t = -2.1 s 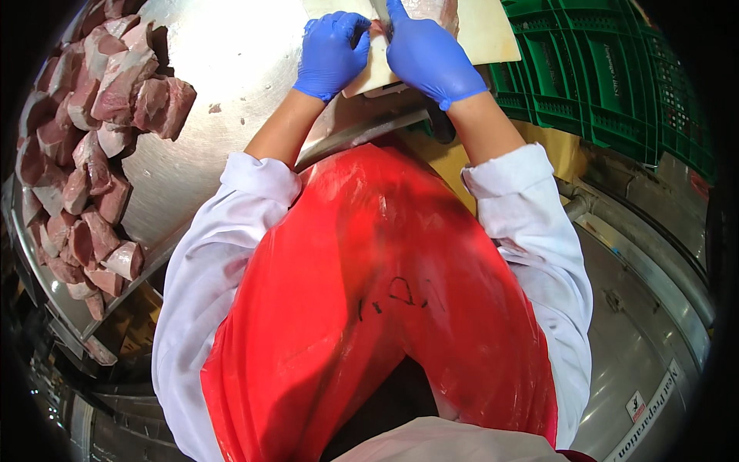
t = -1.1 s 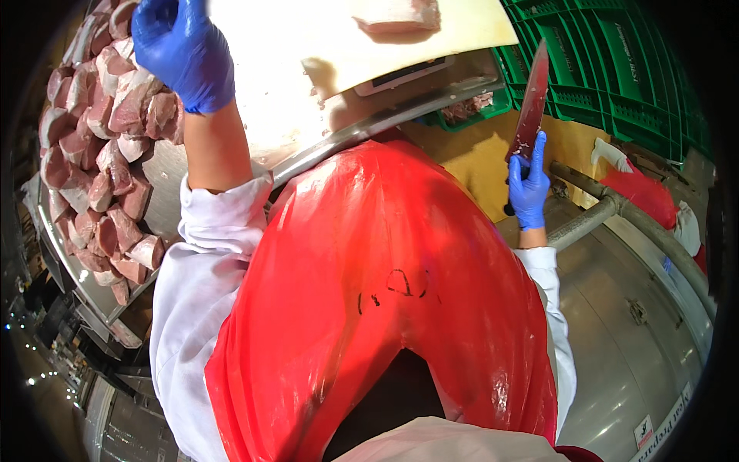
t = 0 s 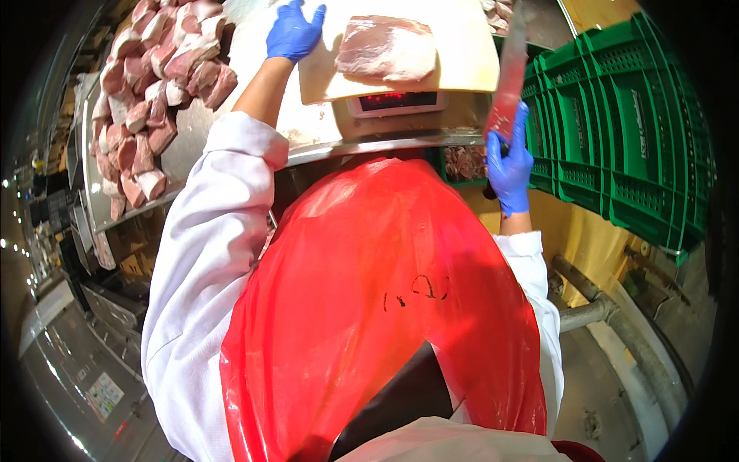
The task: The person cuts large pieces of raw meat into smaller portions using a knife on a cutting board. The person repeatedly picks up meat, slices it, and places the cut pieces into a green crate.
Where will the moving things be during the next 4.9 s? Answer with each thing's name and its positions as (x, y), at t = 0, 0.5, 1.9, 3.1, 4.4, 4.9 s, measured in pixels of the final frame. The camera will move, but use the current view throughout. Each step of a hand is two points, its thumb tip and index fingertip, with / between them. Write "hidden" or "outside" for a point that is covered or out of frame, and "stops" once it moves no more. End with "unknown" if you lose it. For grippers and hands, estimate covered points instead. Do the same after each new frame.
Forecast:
black-handled butcher knife: (505, 106) (412, 33) (342, 46) (553, 178) (425, 15) (402, 32)
raw pork slab with smooth fat layer: (387, 49) (387, 49) (409, 42) (401, 49) stops
left hand: (313, 19)/(302, 5) (309, 64)/(298, 46) (360, 80)/(356, 79) outside (373, 87)/(372, 64) (321, 42)/(323, 27)
right hand: (492, 131)/(526, 103) (413, 51)/(418, 8) (343, 45)/(332, 8) (532, 198)/(570, 181) outside (389, 40)/(409, 22)

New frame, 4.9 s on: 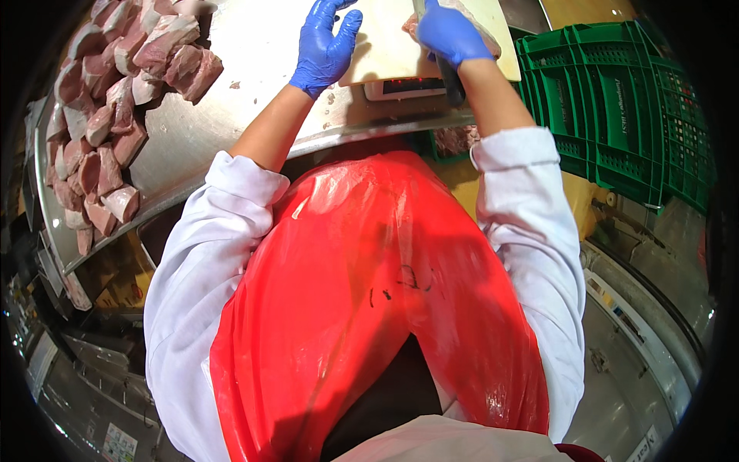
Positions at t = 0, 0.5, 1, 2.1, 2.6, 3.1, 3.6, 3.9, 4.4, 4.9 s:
black-handled butcher knife: (424, 16) (460, 123) (439, 17) (546, 192) (550, 156) (459, 64) (425, 148) (465, 97) (406, 144) (427, 72)
raw pork slab with smooth fat layer: (455, 31) (455, 31) (454, 34) (464, 43) (465, 45) (443, 49) stops
left hand: (354, 19)/(350, 3) outside (410, 24)/(404, 25) (510, 10)/outside (484, 52)/(457, 18) outside outside (428, 43)/(428, 41) (395, 28)/(399, 28) (393, 29)/(399, 27)
right hand: (412, 23)/(429, 6) (470, 158)/(476, 105) (432, 14)/outside (528, 210)/(559, 194) (537, 174)/(565, 155) (452, 78)/(483, 45) (430, 186)/(446, 151) (449, 107)/(486, 88) (406, 176)/(424, 144) (422, 87)/(446, 55)

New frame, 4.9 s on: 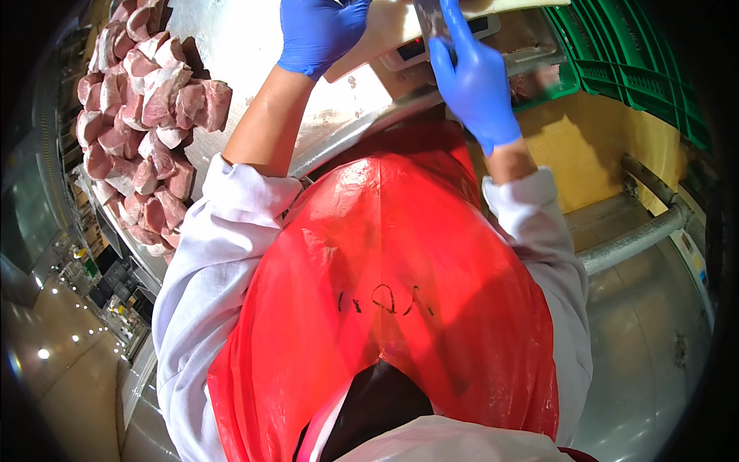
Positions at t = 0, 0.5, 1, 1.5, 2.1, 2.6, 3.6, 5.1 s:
black-handled butcher knife: (433, 23) (470, 18) (532, 79) (631, 112) (615, 133) (597, 65) hidden outside
right hand: (437, 44)/outside (474, 46)/outside (578, 148)/(541, 94) (615, 157)/(654, 122) (610, 158)/(634, 133) (595, 106)/(618, 67) (204, 107)/(120, 94) outside

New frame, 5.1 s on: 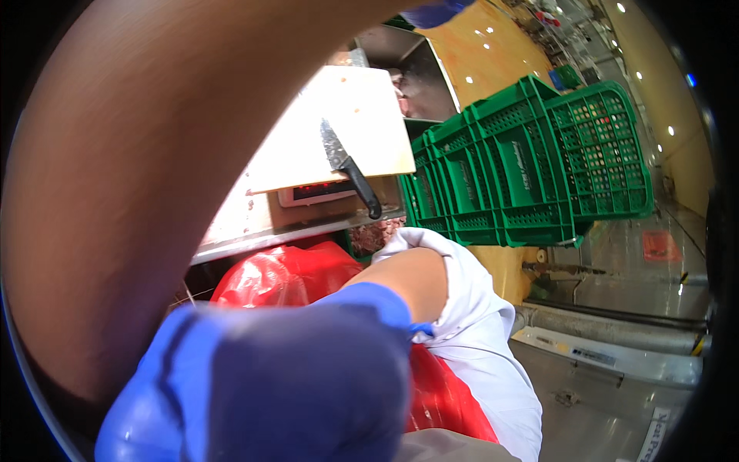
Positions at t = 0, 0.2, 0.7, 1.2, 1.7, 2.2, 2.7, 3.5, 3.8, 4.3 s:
black-handled butcher knife: (343, 161) (343, 161) (343, 161) (343, 161) (343, 161) (228, 98) (251, 68) (480, 178) (522, 199) (550, 186)
thick raw pork chunk with ragged fat: hidden hidden hidden hidden (43, 166) (47, 116) (39, 129) (358, 109) (359, 122) (328, 123)
left hand: outside/(437, 0) outside (412, 5)/(411, 7) (102, 76)/(102, 66) (103, 128)/(82, 124) (64, 117)/(49, 104) unknown
right hand: outside outside outside (381, 169)/(384, 138) (378, 193)/(387, 167) (366, 199)/(369, 183) (368, 204)/(373, 185) (436, 235)/(444, 222) (461, 236)/(469, 228) (449, 209)/(459, 193)

